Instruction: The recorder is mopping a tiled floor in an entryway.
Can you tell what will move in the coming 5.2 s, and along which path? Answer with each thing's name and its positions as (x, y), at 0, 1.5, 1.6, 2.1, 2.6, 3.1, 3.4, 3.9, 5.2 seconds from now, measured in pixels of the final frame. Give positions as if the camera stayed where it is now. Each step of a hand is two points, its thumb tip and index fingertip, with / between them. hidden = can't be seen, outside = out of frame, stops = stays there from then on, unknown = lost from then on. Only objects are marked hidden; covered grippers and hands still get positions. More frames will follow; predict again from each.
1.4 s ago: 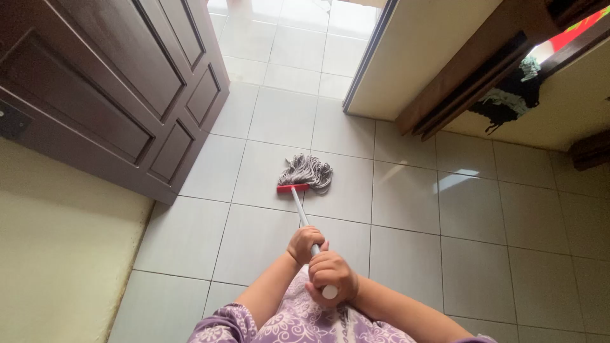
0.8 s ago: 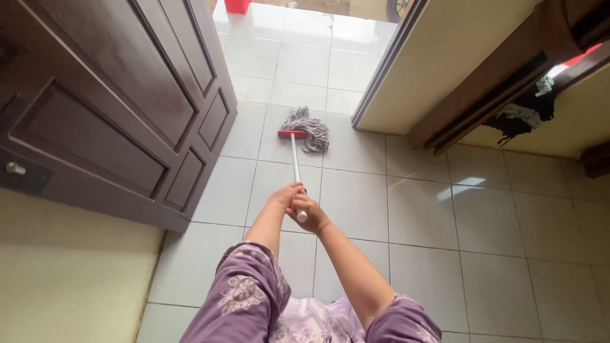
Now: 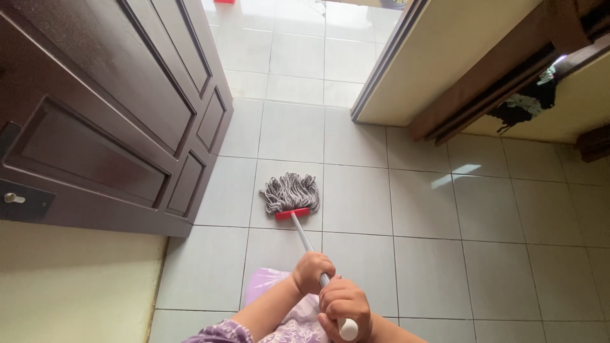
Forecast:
string mop with red clamp and metal handle: (303, 237) (249, 221) (249, 218) (255, 154) (266, 210) (268, 216) (278, 169) (318, 210) (386, 192)
left hand: (338, 276)/(328, 280) (283, 255)/(270, 259) (284, 251)/(271, 257) (263, 196)/(272, 191) (300, 245)/(288, 252) (292, 258)/(280, 262) (290, 206)/(285, 204) (338, 247)/(329, 247) (389, 222)/(382, 221)
right hand: (318, 316)/(334, 322) (257, 291)/(268, 293) (257, 289)/(268, 291) (256, 208)/(261, 210) (281, 289)/(293, 294) (258, 300)/(269, 306) (264, 230)/(269, 236) (327, 283)/(336, 291) (411, 244)/(416, 258)

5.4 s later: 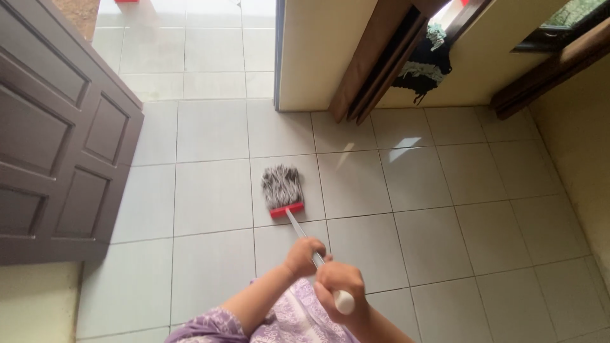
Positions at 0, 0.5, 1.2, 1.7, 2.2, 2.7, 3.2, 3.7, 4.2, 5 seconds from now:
string mop with red clamp and metal handle: (298, 229) (300, 203) (320, 212) (356, 190) (373, 182) (394, 224) (404, 196) (364, 207) (358, 203) (481, 219)
left hand: (330, 256)/(322, 261) (323, 234)/(316, 238) (348, 242)/(339, 247) (357, 225)/(364, 225) (384, 223)/(384, 217) (410, 267)/(407, 268) (434, 242)/(426, 246) (381, 247)/(376, 248) (381, 232)/(378, 237) (511, 263)/(510, 266)
right hand: (319, 288)/(326, 296) (318, 270)/(326, 280) (342, 266)/(344, 270) (380, 237)/(387, 240) (408, 231)/(415, 243) (434, 297)/(448, 305) (483, 292)/(505, 304) (401, 278)/(416, 286) (423, 266)/(435, 271) (599, 322)/outside

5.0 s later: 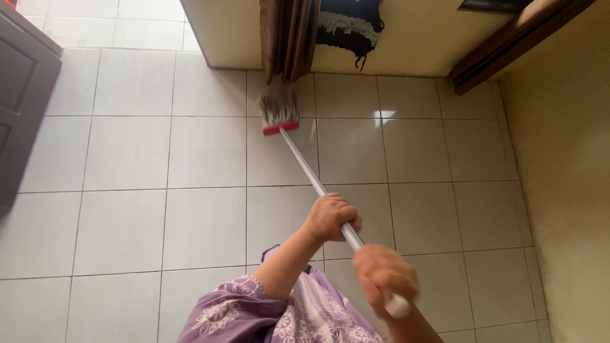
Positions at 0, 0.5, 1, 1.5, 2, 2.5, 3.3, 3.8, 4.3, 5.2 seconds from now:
string mop with red clamp and metal handle: (307, 169) (262, 159) (266, 152) (322, 220) (302, 153) (365, 190) (376, 141) (419, 169) (457, 182) (493, 201)
left hand: (356, 223)/(349, 225) (290, 194)/(284, 197) (291, 194)/(294, 184) (353, 261)/(350, 261) (317, 199)/(323, 195) (385, 229)/(378, 226) (367, 187)/(378, 176) (427, 212)/(418, 211) (450, 228)/(454, 227) (492, 247)/(485, 243)
right hand: (361, 279)/(375, 294) (276, 220)/(284, 233) (285, 209)/(292, 217) (376, 325)/(389, 330) (322, 214)/(327, 216) (414, 257)/(423, 264) (396, 193)/(401, 197) (469, 233)/(478, 238) (506, 250)/(519, 259) (569, 266)/(576, 277)

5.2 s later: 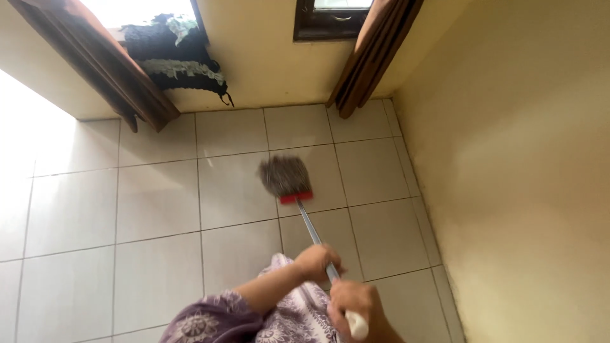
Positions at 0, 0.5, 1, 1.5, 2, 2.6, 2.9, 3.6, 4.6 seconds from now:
string mop with red clamp and metal handle: (311, 228) (315, 177) (350, 181) (393, 224) (367, 150) (420, 209) (387, 159) (461, 205) (418, 166)
left hand: (340, 273)/(333, 269) (322, 208)/(326, 202) (356, 214)/(362, 210) (413, 260)/(404, 263) (365, 186)/(371, 181) (438, 256)/(432, 253) (381, 207)/(387, 201) (481, 242)/(470, 246) (425, 211)/(425, 205)
right hand: (324, 306)/(337, 316) (323, 243)/(327, 239) (385, 227)/(395, 237) (441, 295)/(451, 305) (381, 192)/(385, 196) (470, 275)/(480, 286) (416, 226)/(418, 228) (543, 264)/(557, 272) (456, 218)/(463, 223)

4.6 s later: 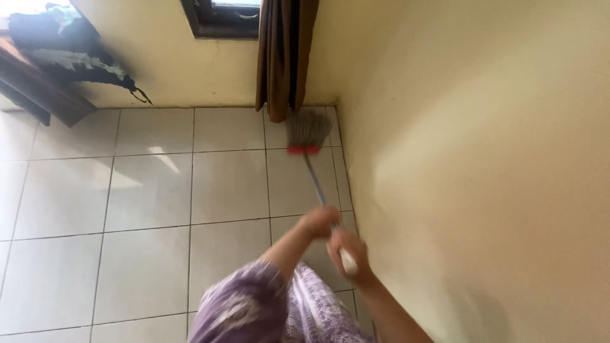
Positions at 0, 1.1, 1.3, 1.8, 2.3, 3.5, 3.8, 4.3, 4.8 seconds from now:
string mop with red clamp and metal handle: (316, 183) (264, 247) (273, 324) (282, 337) (276, 309) outside outside (306, 309) outside
left hand: (335, 230)/(337, 224) (292, 286)/(294, 280) outside outside outside outside outside (326, 338)/(329, 333) outside
right hand: (326, 244)/(334, 250) (276, 331)/(279, 339) outside outside outside outside outside outside outside

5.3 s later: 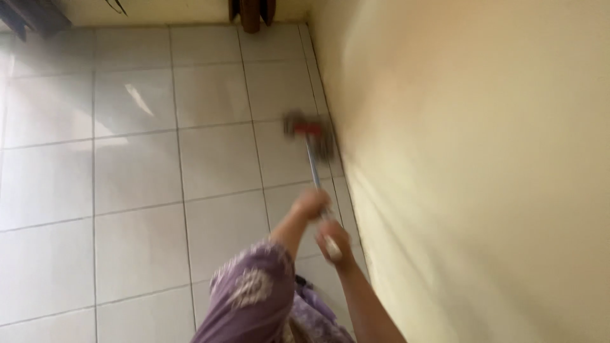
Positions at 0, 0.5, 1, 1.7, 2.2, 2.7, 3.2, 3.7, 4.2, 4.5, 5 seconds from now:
string mop with red clamp and metal handle: (314, 168) (320, 187) (338, 250) (327, 199) (306, 225) (277, 194) (223, 261) (204, 192) (198, 304) (205, 283) (199, 183)
left hand: (325, 204)/(323, 206) (344, 220)/(346, 218) (374, 284)/(364, 285) (347, 244)/(351, 240) (334, 264)/(331, 263) (303, 230)/(301, 226) (265, 283)/(256, 289) (237, 231)/(242, 223) (258, 317)/(244, 329) (261, 303)/(250, 309) (232, 221)/(239, 207)
right hand: (317, 236)/(320, 236) (355, 246)/(360, 255) (379, 324)/(386, 336) (343, 276)/(352, 283) (331, 312)/(343, 319) (297, 263)/(305, 269) outside (200, 266)/(202, 270) outside outside (203, 239)/(213, 244)

